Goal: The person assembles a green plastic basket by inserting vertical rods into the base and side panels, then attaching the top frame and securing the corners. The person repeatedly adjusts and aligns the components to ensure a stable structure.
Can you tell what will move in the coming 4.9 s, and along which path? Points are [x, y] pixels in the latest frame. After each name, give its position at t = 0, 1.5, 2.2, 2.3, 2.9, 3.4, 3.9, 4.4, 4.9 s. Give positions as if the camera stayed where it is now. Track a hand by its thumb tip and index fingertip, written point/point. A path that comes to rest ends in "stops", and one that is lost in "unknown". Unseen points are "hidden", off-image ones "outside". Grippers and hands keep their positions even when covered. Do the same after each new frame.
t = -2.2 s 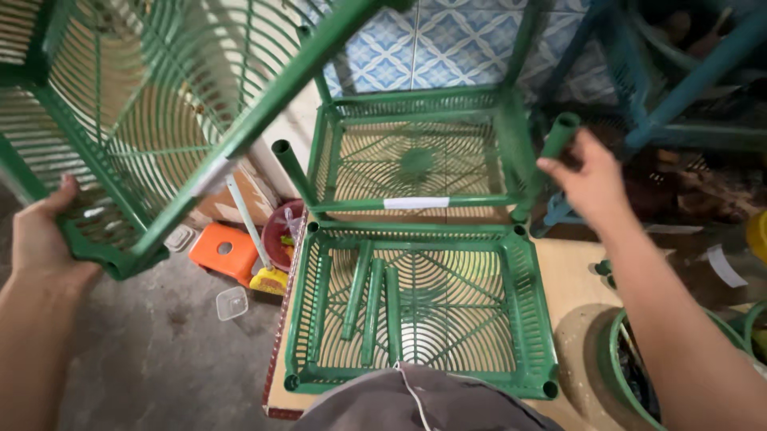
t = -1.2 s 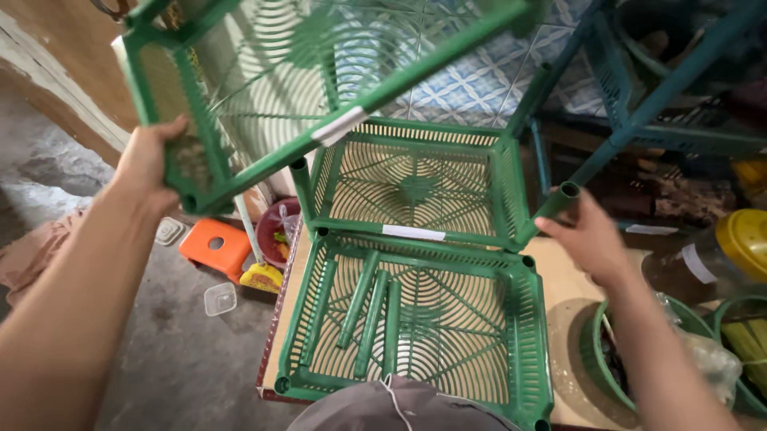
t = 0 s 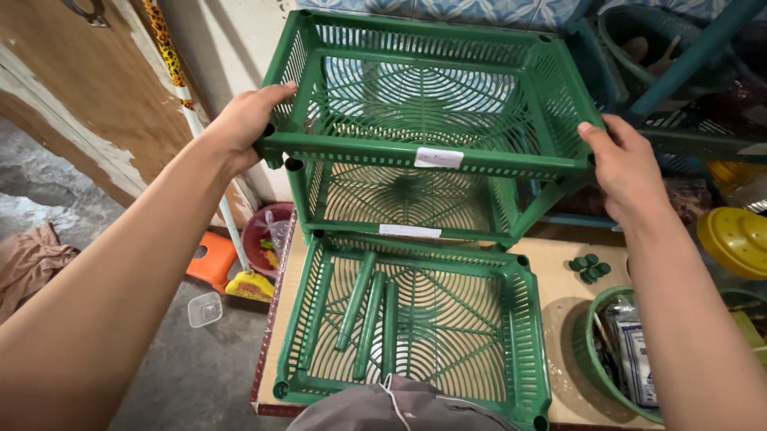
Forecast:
left hand: [291, 83]/[302, 101] [296, 84]/[311, 102] [296, 93]/[306, 105] [296, 94]/[306, 103] [294, 87]/[302, 99] [297, 53]/[291, 34] [309, 52]/[309, 43] [303, 53]/[311, 41] [289, 34]/[309, 35]
right hand: [586, 125]/[583, 120] [589, 113]/[586, 106] [588, 117]/[584, 108] [586, 118]/[584, 108] [586, 115]/[588, 106] [591, 114]/[593, 104] [602, 115]/[607, 107] [604, 121]/[608, 113] [608, 116]/[617, 106]

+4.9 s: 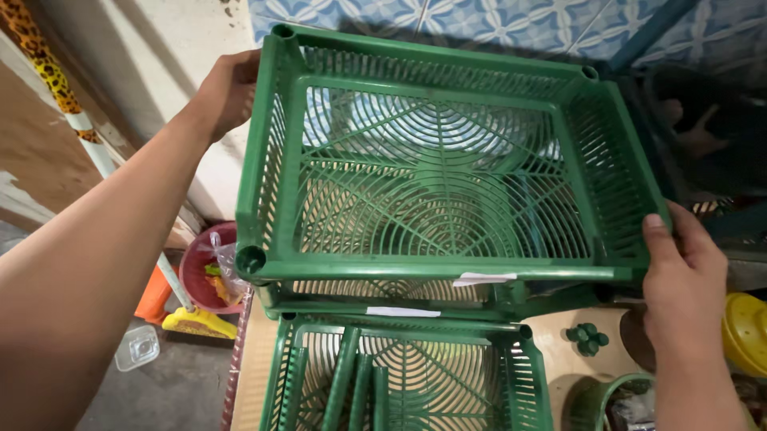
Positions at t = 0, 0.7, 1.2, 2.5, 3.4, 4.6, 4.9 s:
green plastic basket tray: [441, 174] [438, 172] [430, 167] [420, 171] [420, 164] [468, 182] [483, 186]
green basket tray with corner rods: [401, 245] [410, 238] [404, 237] [397, 237] [403, 238] [431, 257] [434, 257]
left hand: [255, 57]/[282, 60] [275, 86]/[281, 74] [279, 98]/[278, 98] [267, 90]/[270, 80] unknown
right hand: [651, 219]/[657, 202] [641, 218]/[648, 197] [642, 213]/[653, 193] [358, 53]/[344, 19] [555, 61]/[568, 31] [566, 284]/[584, 257] [571, 283]/[582, 261]

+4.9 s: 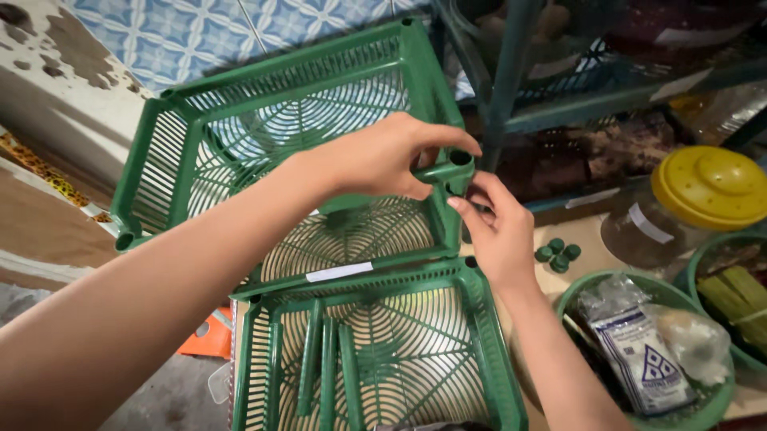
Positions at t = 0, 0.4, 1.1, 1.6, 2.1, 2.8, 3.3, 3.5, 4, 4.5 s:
green plastic basket tray: [294, 146] [295, 144] [294, 136] [313, 143] [315, 140] [320, 147] [295, 143] [292, 135] [284, 131] [283, 136]
green basket tray with corner rods: [338, 221] [336, 221] [329, 210] [336, 191] [329, 186] [342, 187] [336, 187] [333, 179] stops
left hand: [425, 193]/[476, 148] [427, 197]/[477, 153] [410, 28]/[408, 21] outside/[390, 3] outside/[404, 4] [426, 15]/[416, 32] outside/[392, 5] outside outside outside
right hand: [453, 200]/[460, 175] [453, 200]/[470, 168] [480, 129]/[471, 116] [475, 121]/[455, 117] [503, 145]/[469, 152] [497, 159]/[474, 156] [444, 201]/[443, 177] [445, 207]/[446, 178] [450, 218]/[444, 179] [449, 225]/[443, 188]

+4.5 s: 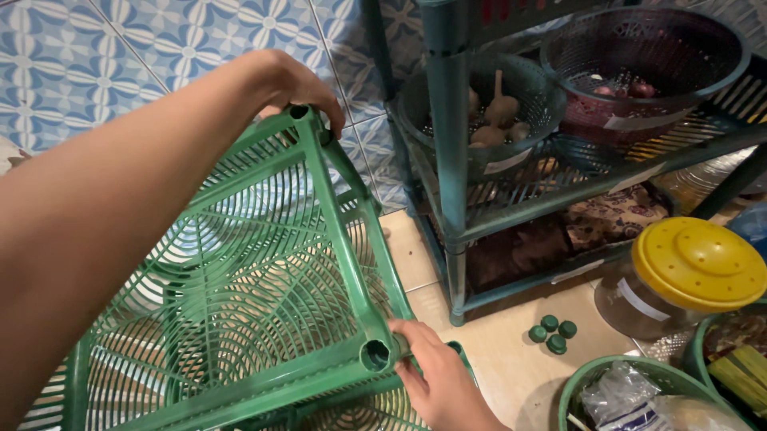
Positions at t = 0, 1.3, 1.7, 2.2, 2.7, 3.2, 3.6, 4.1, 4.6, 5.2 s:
green plastic basket tray: [222, 281] [262, 284] [258, 273] [228, 276] [213, 275] [190, 286] [193, 277] [194, 204] [289, 158] [277, 184]
green basket tray with corner rods: [276, 314] [279, 335] [285, 334] [272, 351] [238, 353] [238, 350] [233, 353] [182, 343] [190, 323] [168, 331]
left hand: [342, 135]/[327, 137] [350, 91]/[343, 112] [291, 140]/[290, 151] outside [22, 409]/[98, 394] [32, 399]/[79, 384] outside/[82, 406] outside outside/[26, 323] [27, 358]/[31, 341]
right hand: [402, 370]/[392, 327] [399, 361]/[396, 333] [399, 351]/[395, 333] [388, 359]/[417, 351] outside outside outside outside outside/[37, 145] outside

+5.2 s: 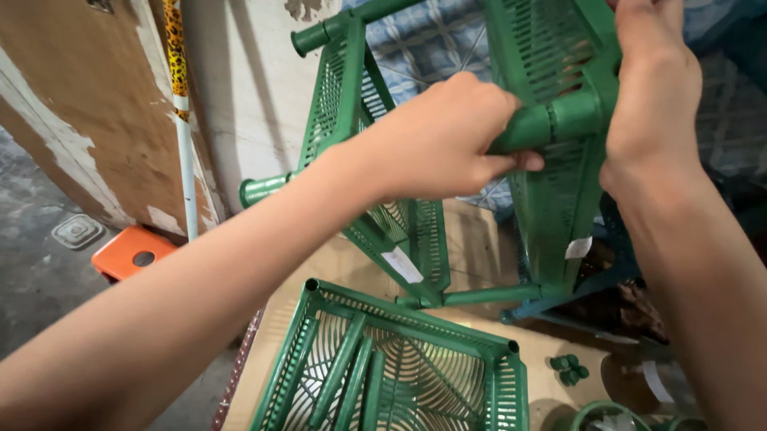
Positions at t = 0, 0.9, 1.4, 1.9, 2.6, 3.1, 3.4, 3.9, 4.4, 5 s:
green plastic basket tray: [554, 132] [548, 134] [564, 156] [561, 160] [559, 157] [555, 152] [554, 156] [558, 160] [547, 155] [543, 155]
green basket tray with corner rods: [378, 180] [380, 191] [381, 181] [380, 180] [374, 180] [390, 182] [402, 181] [406, 178] [398, 175] [396, 176]
left hand: [535, 167]/[495, 149] [527, 134]/[495, 126] [369, 216]/[312, 144] [379, 197]/[323, 145] [587, 187]/[521, 119] [603, 145]/[485, 154] [618, 135]/[484, 158] [637, 165]/[548, 132] [568, 150]/[490, 128] [597, 130]/[497, 156]
right hand: [639, 6]/outside [615, 21]/outside [657, 57]/[619, 52] [678, 81]/[626, 92] [661, 52]/[631, 47] [667, 50]/[654, 51] [663, 53]/[653, 52] [682, 53]/[661, 53] [675, 55]/[659, 56] [662, 64]/[644, 65]

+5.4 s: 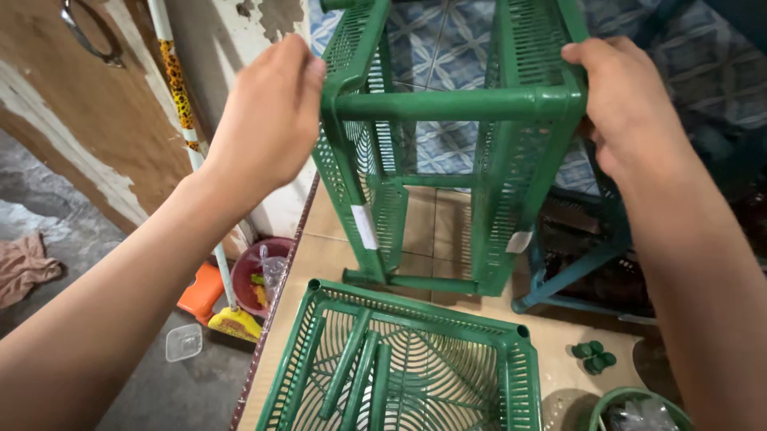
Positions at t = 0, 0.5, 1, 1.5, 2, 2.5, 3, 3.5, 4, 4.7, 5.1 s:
green plastic basket tray: [525, 144] [495, 173] [498, 166] [495, 165] [489, 161] [486, 168] [484, 166] [497, 162] [516, 197] [509, 220] [513, 221]
green basket tray with corner rods: [366, 156] [343, 163] [344, 158] [343, 155] [342, 148] [338, 154] [332, 150] [326, 163] [318, 178] [328, 196] [333, 199]
left hand: [317, 52]/[307, 73] [339, 71]/[315, 94] [352, 73]/[331, 95] [344, 72]/[323, 94] [340, 79]/[319, 101] [343, 83]/[318, 105] [344, 28]/[309, 52] unknown
right hand: [578, 51]/[567, 54] [562, 106]/[546, 116] [571, 108]/[545, 107] [565, 109]/[541, 109] [559, 109]/[537, 109] [554, 111]/[532, 114] [536, 65]/[513, 85] [545, 129]/[534, 134] [561, 218]/[549, 215] [593, 93]/[578, 75] [585, 98]/[576, 89]

